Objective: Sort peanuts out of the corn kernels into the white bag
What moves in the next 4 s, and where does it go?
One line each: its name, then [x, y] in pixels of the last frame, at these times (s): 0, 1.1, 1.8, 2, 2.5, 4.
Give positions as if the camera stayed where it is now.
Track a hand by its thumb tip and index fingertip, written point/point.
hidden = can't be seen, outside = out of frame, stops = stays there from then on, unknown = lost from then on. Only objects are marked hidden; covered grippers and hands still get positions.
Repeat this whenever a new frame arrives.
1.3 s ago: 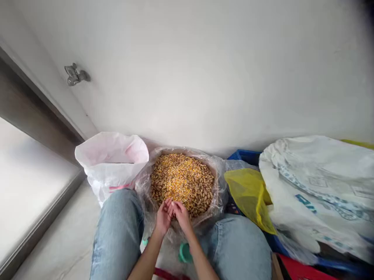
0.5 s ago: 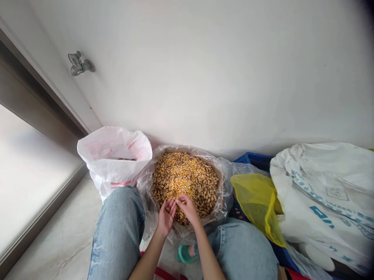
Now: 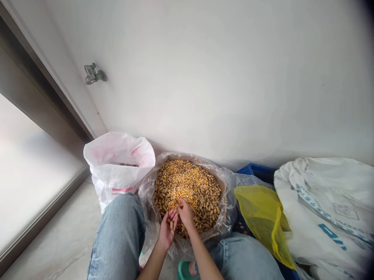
right hand: [179, 205]/[177, 201] [192, 197]/[190, 194] [201, 206]/[200, 206] [200, 208]/[200, 207] [184, 216]/[181, 214] [193, 219]/[194, 214]

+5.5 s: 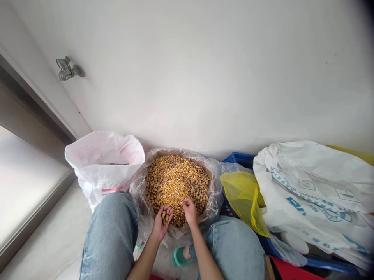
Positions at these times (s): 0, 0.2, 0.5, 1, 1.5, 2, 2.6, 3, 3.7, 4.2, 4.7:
handful of peanuts: [165, 217] [163, 215] [164, 216] [164, 216] [165, 215] [164, 214] [165, 215] [165, 215] [164, 215] [154, 185] hidden
left hand: [164, 207]/[166, 207] [164, 207]/[166, 206] [164, 207]/[165, 206] [164, 207]/[165, 206] [164, 207]/[165, 206] [163, 207]/[165, 206] [164, 208]/[165, 207] [164, 207]/[165, 206] [162, 206]/[164, 205] [152, 181]/[151, 179] [122, 155]/[125, 153]
right hand: [182, 202]/[181, 202] [164, 213]/[164, 212] [188, 203]/[188, 200] [193, 202]/[192, 201] [176, 202]/[175, 199] [195, 206]/[192, 204] [194, 208]/[191, 206] [186, 203]/[185, 205] [170, 213]/[167, 214] [179, 219]/[177, 219] [176, 220]/[175, 222]

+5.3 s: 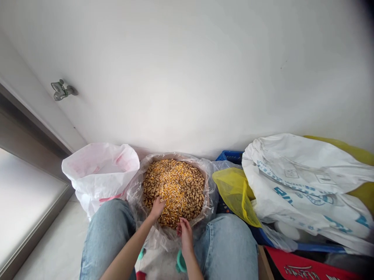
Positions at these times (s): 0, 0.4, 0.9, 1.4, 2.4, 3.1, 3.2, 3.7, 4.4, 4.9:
left hand: [165, 201]/[164, 198] [169, 213]/[172, 211] [166, 214]/[169, 210] stops
right hand: [181, 221]/[180, 220] [187, 214]/[183, 209] [188, 213]/[185, 210] [188, 213]/[185, 212] [194, 207]/[191, 206] [194, 208]/[192, 207] [194, 209]/[192, 208] [172, 219]/[174, 222] [187, 207]/[186, 208] [171, 215]/[170, 218]

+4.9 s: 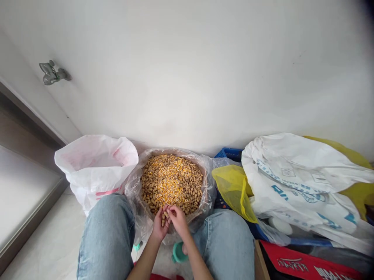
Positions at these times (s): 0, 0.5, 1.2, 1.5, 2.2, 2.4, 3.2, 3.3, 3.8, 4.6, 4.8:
right hand: [169, 210]/[168, 212] [183, 206]/[181, 205] [182, 204]/[181, 204] [189, 208]/[187, 206] [184, 208]/[182, 209] [182, 212]/[180, 206] [180, 210]/[181, 208] [180, 209]/[181, 208] [173, 206]/[172, 208] [175, 209]/[174, 206] [173, 209]/[172, 209]

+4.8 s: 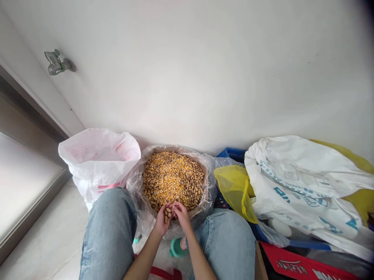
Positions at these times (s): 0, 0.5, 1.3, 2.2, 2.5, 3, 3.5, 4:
right hand: [174, 205]/[172, 206] [175, 204]/[174, 203] [188, 209]/[185, 209] [189, 207]/[186, 203] [190, 206]/[187, 206] [177, 200]/[176, 201] [183, 211]/[182, 211] [182, 208]/[182, 209]

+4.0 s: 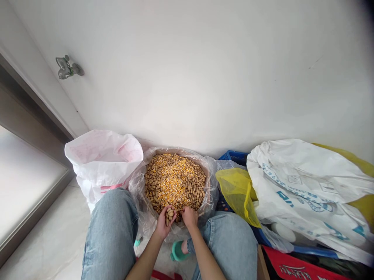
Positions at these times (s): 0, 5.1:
left hand: [168, 207]/[170, 206] [149, 168]/[152, 172]
right hand: [184, 211]/[184, 211] [351, 252]/[334, 237]

